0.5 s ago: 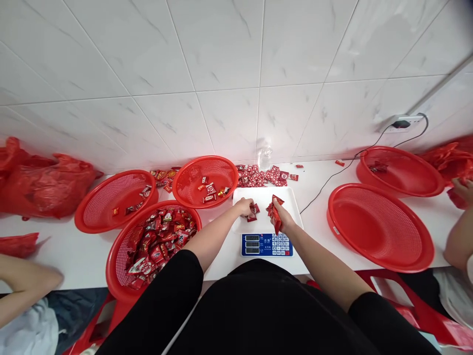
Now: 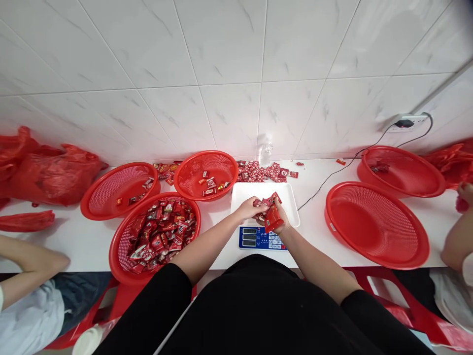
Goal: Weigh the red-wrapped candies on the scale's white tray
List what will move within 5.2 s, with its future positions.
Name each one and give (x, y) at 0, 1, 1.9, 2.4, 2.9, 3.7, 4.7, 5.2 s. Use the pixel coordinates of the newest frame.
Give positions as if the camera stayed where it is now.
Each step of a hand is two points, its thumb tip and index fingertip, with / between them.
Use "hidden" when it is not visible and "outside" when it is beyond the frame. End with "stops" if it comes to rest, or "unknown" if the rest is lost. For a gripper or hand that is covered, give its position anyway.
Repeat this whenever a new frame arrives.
bunch of red and orange candy packets: (271, 212) (319, 221) (363, 226) stops
left hand: (269, 208)/(263, 206) (241, 207)/(238, 198) (193, 245)/(184, 236) (191, 241)/(186, 233) unknown
right hand: (276, 196)/(263, 203) (334, 208)/(321, 205) (318, 210)/(311, 208) (301, 216)/(293, 214) (293, 218)/(287, 215) (288, 221)/(284, 219) (256, 201)/(257, 196) (287, 221)/(285, 216)

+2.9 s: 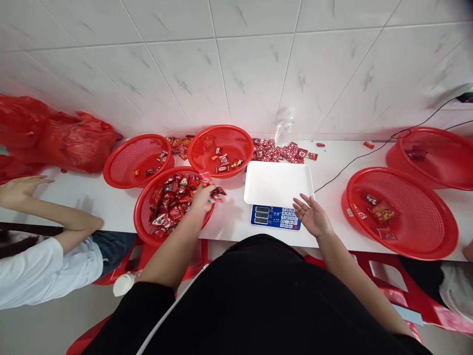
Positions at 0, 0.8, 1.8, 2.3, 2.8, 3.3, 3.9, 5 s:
red and white candy packet: hidden hidden hidden hidden (246, 186) (251, 171) (239, 214) (249, 222)
right hand: (309, 197)/(302, 195) (303, 200)/(299, 199) (270, 178)/(271, 173) (302, 200)/(299, 195) (297, 205)/(294, 200) (298, 213)/(294, 207) (288, 214)/(286, 208) (266, 228)/(265, 215)

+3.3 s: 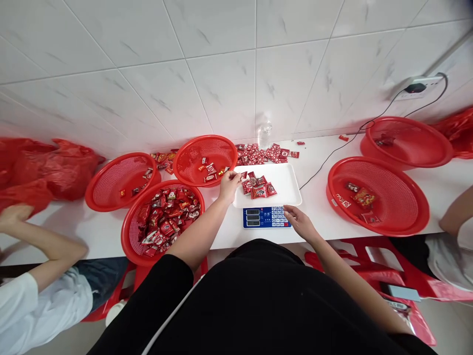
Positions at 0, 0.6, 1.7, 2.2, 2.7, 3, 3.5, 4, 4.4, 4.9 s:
bunch of red-wrapped candies: (258, 186) (258, 186) (258, 186) (258, 186) (258, 186) (253, 186) (250, 186) (254, 181) (244, 188) (250, 184)
red and white candy packet: (235, 177) (229, 221) (239, 228) (240, 229) (239, 223) (236, 220) (230, 221) (228, 221) (225, 223) (236, 215)
left hand: (242, 174)/(237, 176) (228, 212)/(224, 215) (241, 226)/(239, 223) (242, 225)/(240, 222) (239, 218)/(238, 216) (236, 215)/(235, 212) (229, 217)/(229, 215) (227, 217)/(226, 216) (226, 219)/(225, 217) (237, 212)/(235, 207)
right hand: (284, 212)/(282, 207) (276, 214)/(274, 208) (258, 231)/(256, 219) (256, 233)/(254, 221) (258, 221)/(256, 215) (252, 200)/(253, 183) (245, 194)/(246, 183) (255, 182)/(251, 179) (244, 190)/(247, 188) (250, 183)/(256, 185)

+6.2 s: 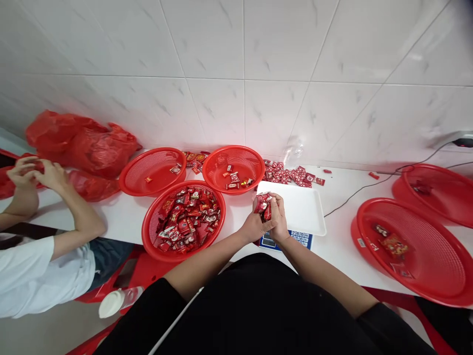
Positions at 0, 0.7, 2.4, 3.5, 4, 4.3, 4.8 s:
bunch of red-wrapped candies: (264, 207) (273, 212) hidden hidden hidden hidden hidden
red and white candy packet: hidden hidden (282, 233) (274, 208) stops
left hand: (280, 222)/(276, 208) (280, 210)/(283, 211) (194, 199)/(188, 191) (202, 207)/(203, 204) unknown
right hand: (274, 199)/(269, 193) (299, 200)/(285, 193) (277, 232)/(280, 229) (285, 231)/(288, 224) (274, 224)/(277, 222) (271, 221)/(274, 220) (264, 215)/(265, 214)

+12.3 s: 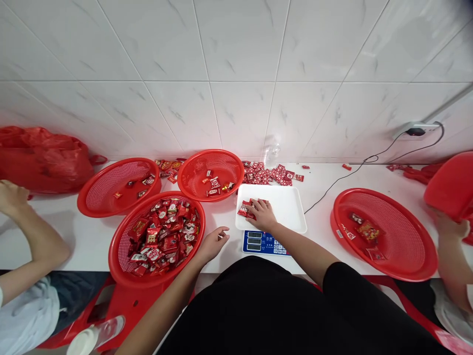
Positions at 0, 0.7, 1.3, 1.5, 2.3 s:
bunch of red-wrapped candies: (248, 209) (252, 203) (242, 225) (230, 229) (232, 233)
left hand: (230, 236)/(232, 231) (248, 202)/(257, 208) (240, 211)/(247, 214) (228, 217)/(234, 220) (228, 222)/(234, 221)
right hand: (247, 219)/(246, 207) (254, 203)/(251, 199) (248, 231)/(245, 212) (258, 217)/(262, 202) (251, 206)/(250, 211)

